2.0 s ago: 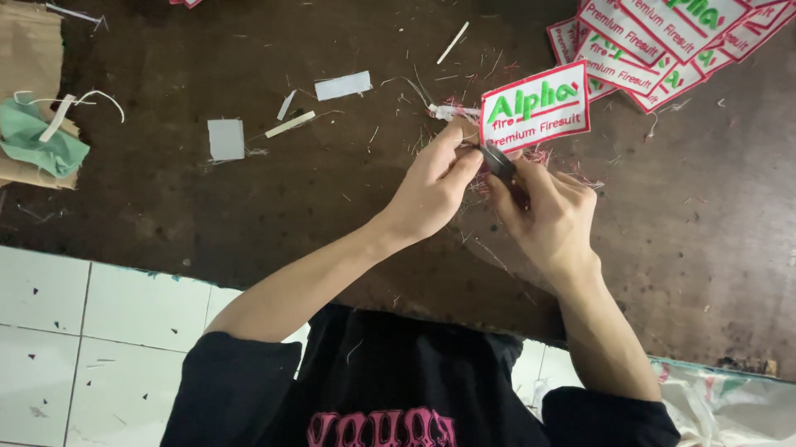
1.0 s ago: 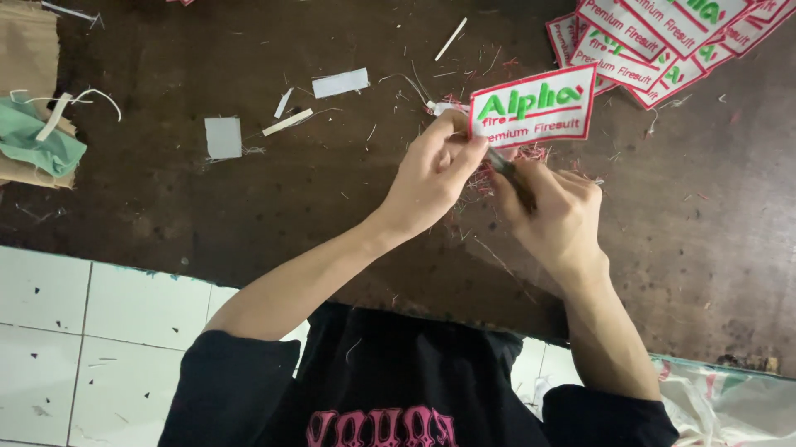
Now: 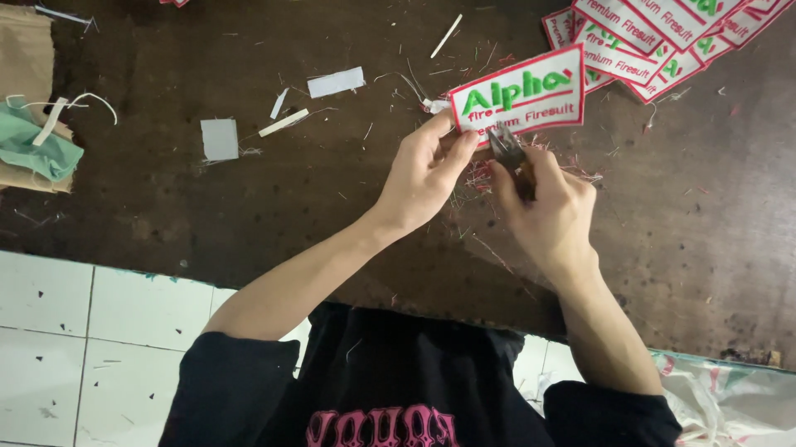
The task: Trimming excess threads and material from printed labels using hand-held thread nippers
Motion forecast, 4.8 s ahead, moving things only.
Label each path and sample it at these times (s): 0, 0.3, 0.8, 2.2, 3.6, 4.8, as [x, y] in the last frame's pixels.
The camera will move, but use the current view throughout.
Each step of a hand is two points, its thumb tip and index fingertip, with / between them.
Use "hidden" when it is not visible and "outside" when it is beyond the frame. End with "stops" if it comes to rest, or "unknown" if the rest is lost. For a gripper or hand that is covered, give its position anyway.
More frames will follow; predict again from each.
red-bordered Alpha label: [520, 97] [514, 95] [522, 106] [486, 137] [485, 136] [483, 131]
metal thread nippers: [514, 158] [512, 159] [537, 156] [510, 155] stops
left hand: [477, 140]/[486, 125] [478, 144]/[491, 133] [481, 143]/[494, 126] [478, 132]/[489, 112] [471, 128]/[481, 117] [465, 130]/[474, 109]
right hand: [493, 165]/[517, 162] [494, 168]/[519, 161] [518, 158]/[537, 151] [490, 166]/[528, 145] stops

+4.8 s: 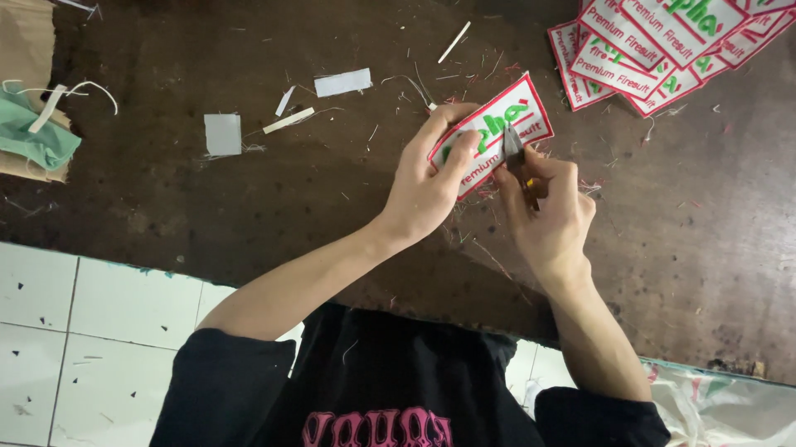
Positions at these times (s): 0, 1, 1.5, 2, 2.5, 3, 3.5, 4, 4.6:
red-bordered Alpha label: [493, 137] [495, 129] [489, 120] [496, 125] [497, 124] [499, 121] [498, 119] [497, 118] [505, 117]
metal thread nippers: [519, 161] [555, 157] [526, 166] [516, 174] [508, 181] stops
left hand: [476, 135]/[485, 114] [489, 138]/[509, 125] [479, 125]/[499, 123] [478, 121]/[505, 135] [476, 128]/[509, 121] [491, 144]/[512, 124] [485, 148]/[505, 126] [488, 146]/[509, 117] [491, 152]/[512, 137]
right hand: [499, 168]/[531, 156] [526, 157]/[565, 139] [501, 169]/[538, 154] [495, 179]/[520, 169] [484, 185]/[510, 176] stops

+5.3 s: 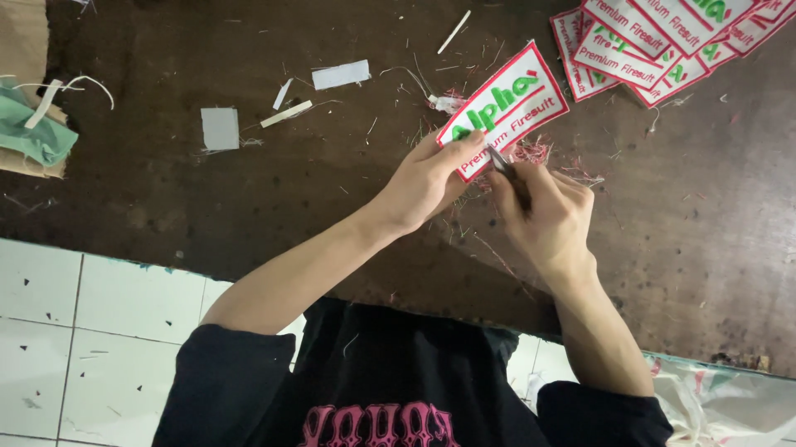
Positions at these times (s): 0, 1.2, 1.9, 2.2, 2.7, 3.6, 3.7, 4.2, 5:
red-bordered Alpha label: [505, 110] [507, 116] [501, 114] [498, 114] [514, 140] [511, 130] stops
metal thread nippers: [509, 173] [517, 170] [514, 170] [561, 152] [603, 147] [599, 162] [566, 172] [540, 179] [529, 165]
left hand: [491, 132]/[512, 127] [493, 151]/[513, 134] [493, 131]/[510, 123] [493, 128]/[516, 117] [482, 126]/[495, 144] [484, 134]/[494, 145] [491, 140]/[500, 145] [492, 135]/[501, 150] [487, 126]/[498, 145]
right hand: [495, 177]/[508, 180] [500, 178]/[513, 175] [498, 177]/[513, 175] [547, 162]/[559, 157] [559, 143]/[561, 163] [560, 145]/[586, 139] [531, 158]/[550, 155] [531, 171]/[533, 171] [506, 169]/[528, 161]

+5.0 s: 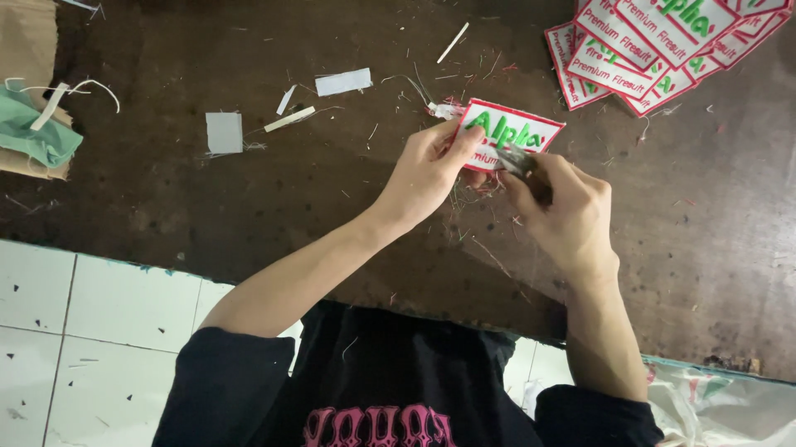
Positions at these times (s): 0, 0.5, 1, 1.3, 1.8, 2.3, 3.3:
red-bordered Alpha label: [507, 138] [532, 132] [619, 71] stops
metal thread nippers: [526, 170] [593, 145] [659, 115] [624, 134] [595, 144] [576, 159] [515, 182]
red-bordered Alpha label: hidden hidden outside outside outside [516, 143] [521, 156]
left hand: [487, 131]/[497, 150] [478, 142]/[500, 143] outside outside outside [481, 154]/[500, 129] [500, 180]/[496, 174]
right hand: [504, 174]/[525, 167] [573, 139]/[600, 171] [653, 102]/[648, 91] [615, 127]/[616, 122] [582, 129]/[585, 137] [539, 153]/[567, 185] [515, 185]/[515, 155]

